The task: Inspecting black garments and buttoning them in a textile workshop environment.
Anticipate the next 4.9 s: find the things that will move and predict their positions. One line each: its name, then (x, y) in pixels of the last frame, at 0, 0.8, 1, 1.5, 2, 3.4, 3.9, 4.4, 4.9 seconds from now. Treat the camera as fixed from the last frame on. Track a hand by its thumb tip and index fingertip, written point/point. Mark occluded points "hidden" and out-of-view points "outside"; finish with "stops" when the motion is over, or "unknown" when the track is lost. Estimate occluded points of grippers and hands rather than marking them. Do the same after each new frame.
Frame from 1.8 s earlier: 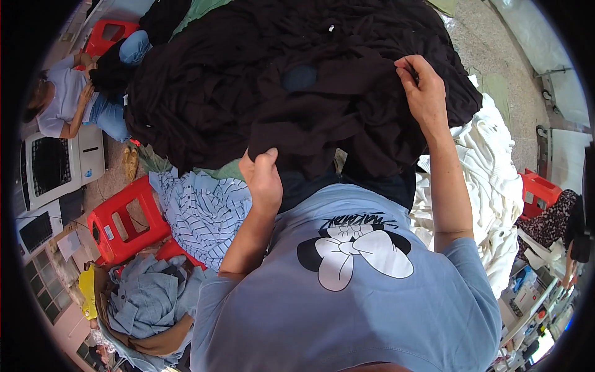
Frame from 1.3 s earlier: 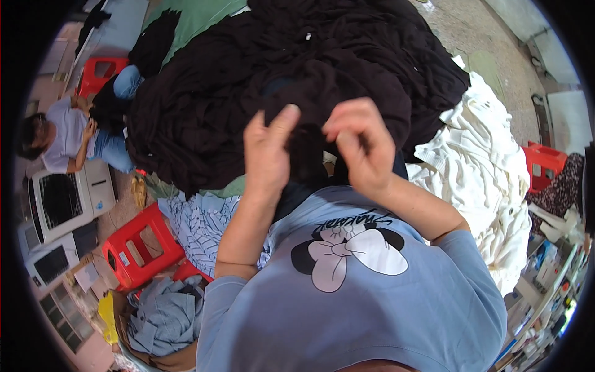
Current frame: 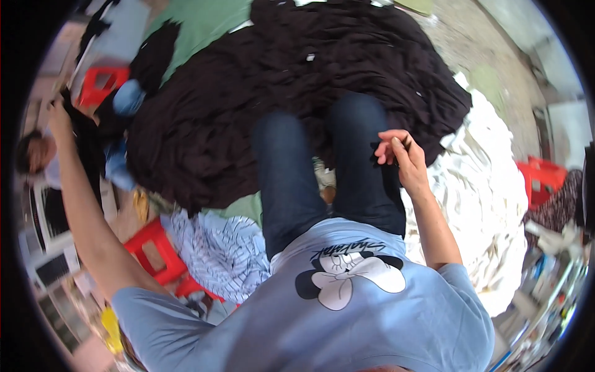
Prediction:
dark brown-black cardigan: hidden (388, 95) (388, 85) (381, 57) (418, 155) (365, 199) (300, 182) (310, 183) (321, 173)
small black thread snips: (405, 145) (415, 98) (416, 87) hidden hidden hidden hidden (383, 172) (509, 112)
left hand: (60, 96)/(57, 94) (365, 104)/(377, 81) (370, 80)/(376, 67) unknown
right hand: (394, 138)/(380, 137) (396, 116)/(394, 106) (404, 101)/(403, 85) (489, 20)/outside unknown

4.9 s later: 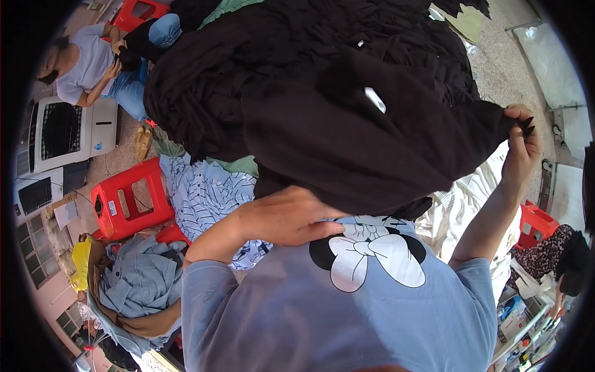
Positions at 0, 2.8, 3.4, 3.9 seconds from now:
dark brown-black cardigan: (358, 135) (355, 158) (362, 144) (342, 150)
small black thread snips: (526, 127) hidden hidden (396, 117)

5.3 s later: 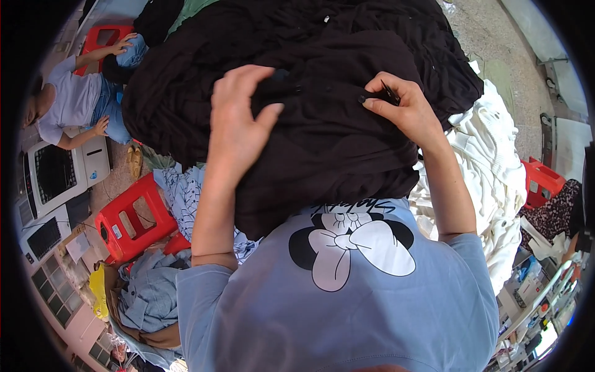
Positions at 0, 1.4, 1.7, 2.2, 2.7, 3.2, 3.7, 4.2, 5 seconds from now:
dark brown-black cardigan: (330, 135) (337, 149) (339, 150) (339, 152) (339, 151) (331, 140) stops
small black thread snips: (390, 93) (372, 114) (365, 104) (362, 101) (372, 111) (376, 108) (347, 95) stops
left hand: (274, 105)/(272, 82) (336, 106)/(343, 113) (336, 105)/(347, 110) (339, 105)/(340, 112) (331, 100)/(334, 96) (305, 88)/(311, 91) (326, 94)/(324, 101) (329, 95)/(326, 103) (329, 94)/(329, 98)
right hand: (368, 107)/(367, 100) (365, 122)/(375, 102) (366, 115)/(371, 97) (368, 111)/(372, 97) (358, 114)/(366, 100) (380, 111)/(378, 98) (348, 103)/(355, 88) stops

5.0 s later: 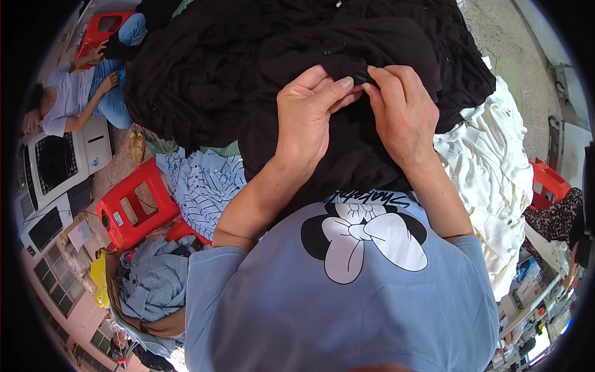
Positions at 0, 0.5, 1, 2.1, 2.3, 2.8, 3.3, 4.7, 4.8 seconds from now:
dark brown-black cardigan: (349, 128) (349, 129) (343, 128) stops
small black thread snips: (363, 77) (361, 79) (348, 114) (365, 82) (346, 82) (352, 81) (350, 78) stops
left hand: (349, 78)/(348, 81) (348, 78)/(346, 84) (333, 69)/(330, 70) (314, 86)/(320, 74) (313, 87)/(315, 78) (315, 86)/(323, 80) (315, 85)/(326, 79) (320, 86)/(329, 87) (319, 85)/(330, 86)
right hand: (366, 86)/(373, 73) (369, 86)/(373, 75) (357, 113)/(354, 103) (359, 93)/(366, 72) (346, 92)/(354, 75) (353, 91)/(361, 75) (352, 88)/(360, 75) stops

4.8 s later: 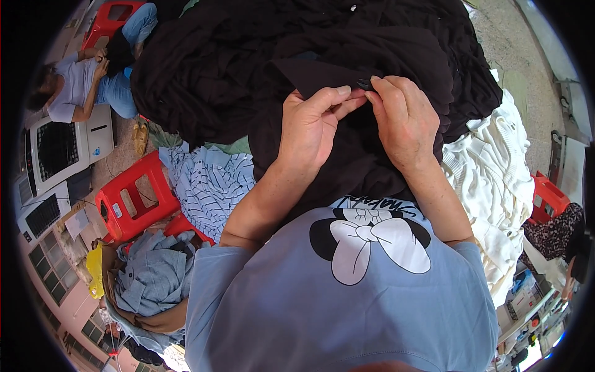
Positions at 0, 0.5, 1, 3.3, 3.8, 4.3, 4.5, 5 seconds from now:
dark brown-black cardigan: (355, 132) (355, 132) (360, 124) (326, 129) (348, 136) (365, 136) (367, 130) (378, 128)
small black thread snips: (364, 84) (364, 86) (385, 64) (375, 137) (413, 91) (445, 107) (455, 114) (436, 100)
left hand: (338, 89)/(349, 90) (338, 89)/(349, 89) (332, 115)/(333, 105) (190, 36)/(198, 38) (285, 152)/(293, 129) (306, 191)/(300, 186) (364, 108)/(353, 103) (411, 88)/(410, 79)
right hand: (368, 94)/(376, 81) (370, 96)/(376, 83) (376, 65)/(383, 52) (369, 127)/(362, 116) (403, 86)/(407, 83) (424, 143)/(422, 147) (444, 108)/(446, 100) (426, 98)/(435, 89)

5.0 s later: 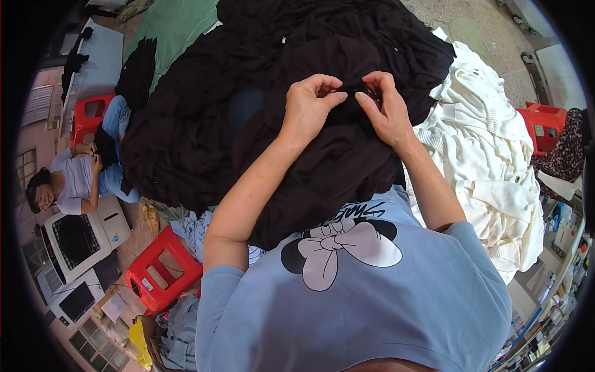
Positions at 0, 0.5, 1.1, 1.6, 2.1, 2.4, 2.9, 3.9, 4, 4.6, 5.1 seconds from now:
small black thread snips: (371, 92) (353, 92) (343, 95) (380, 92) (381, 84) (394, 91) (402, 61) (346, 112) stops
left hand: (343, 94)/(340, 86) (328, 82)/(328, 86) (328, 83)/(328, 84) (333, 90)/(339, 74) (296, 100)/(294, 84) (294, 106)/(297, 93) (329, 104)/(331, 105) (331, 105)/(334, 108) (331, 105)/(333, 108) (331, 110)/(334, 110) (327, 106)/(332, 106)
right hand: (360, 95)/(366, 82) (356, 99)/(362, 91) (352, 99)/(359, 94) (369, 96)/(373, 75) (373, 82)/(371, 74) (382, 86)/(384, 77) (395, 67)/(400, 54) (350, 117)/(353, 109) stops

